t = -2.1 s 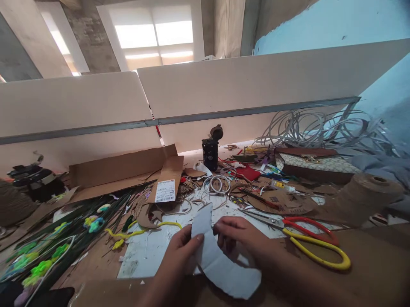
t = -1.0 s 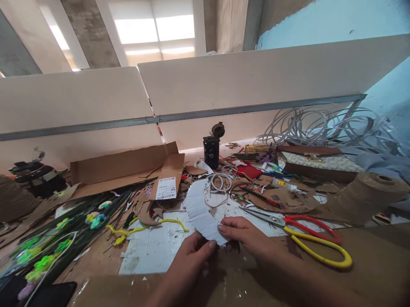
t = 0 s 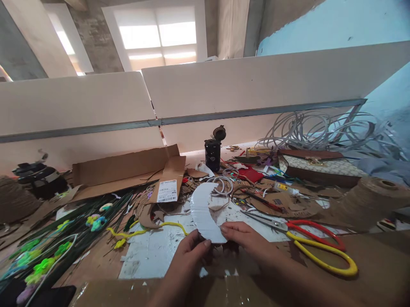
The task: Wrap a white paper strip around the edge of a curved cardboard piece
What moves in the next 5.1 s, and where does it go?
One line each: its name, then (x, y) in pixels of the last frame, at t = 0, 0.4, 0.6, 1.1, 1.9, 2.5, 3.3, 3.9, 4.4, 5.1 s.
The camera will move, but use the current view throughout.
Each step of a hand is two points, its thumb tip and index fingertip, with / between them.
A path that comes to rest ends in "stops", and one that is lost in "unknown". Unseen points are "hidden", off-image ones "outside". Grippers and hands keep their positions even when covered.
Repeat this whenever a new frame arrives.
curved white cardboard piece: (201, 211) (204, 208) (205, 212) (204, 211) (209, 213) stops
left hand: (215, 243)/(213, 243) (217, 241)/(216, 235) (216, 239)/(217, 236) (206, 232)/(203, 238) (215, 242)/(211, 244) (217, 246)/(214, 247) stops
right hand: (218, 227)/(218, 241) (218, 230)/(218, 241) (217, 232)/(216, 243) (215, 237)/(223, 250) (218, 243)/(218, 247) (219, 244)/(221, 247) stops

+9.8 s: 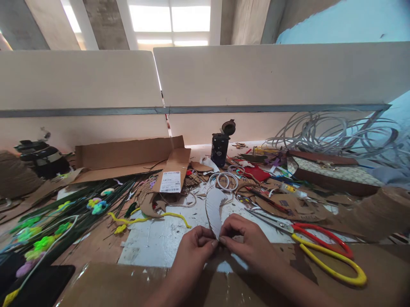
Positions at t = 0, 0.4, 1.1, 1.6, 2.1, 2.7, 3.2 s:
curved white cardboard piece: (213, 208) (213, 208) (214, 208) (215, 208) (214, 208) (213, 209) (201, 201)
left hand: (221, 244)/(215, 242) (222, 244)/(216, 242) (221, 244)/(215, 242) (221, 243)/(216, 242) (220, 242)/(217, 241) (222, 236)/(215, 238) (211, 225)/(203, 226)
right hand: (223, 238)/(225, 243) (223, 237)/(224, 242) (223, 238)/(224, 242) (224, 239)/(224, 242) (225, 238)/(225, 242) (226, 237)/(225, 239) (230, 224)/(231, 228)

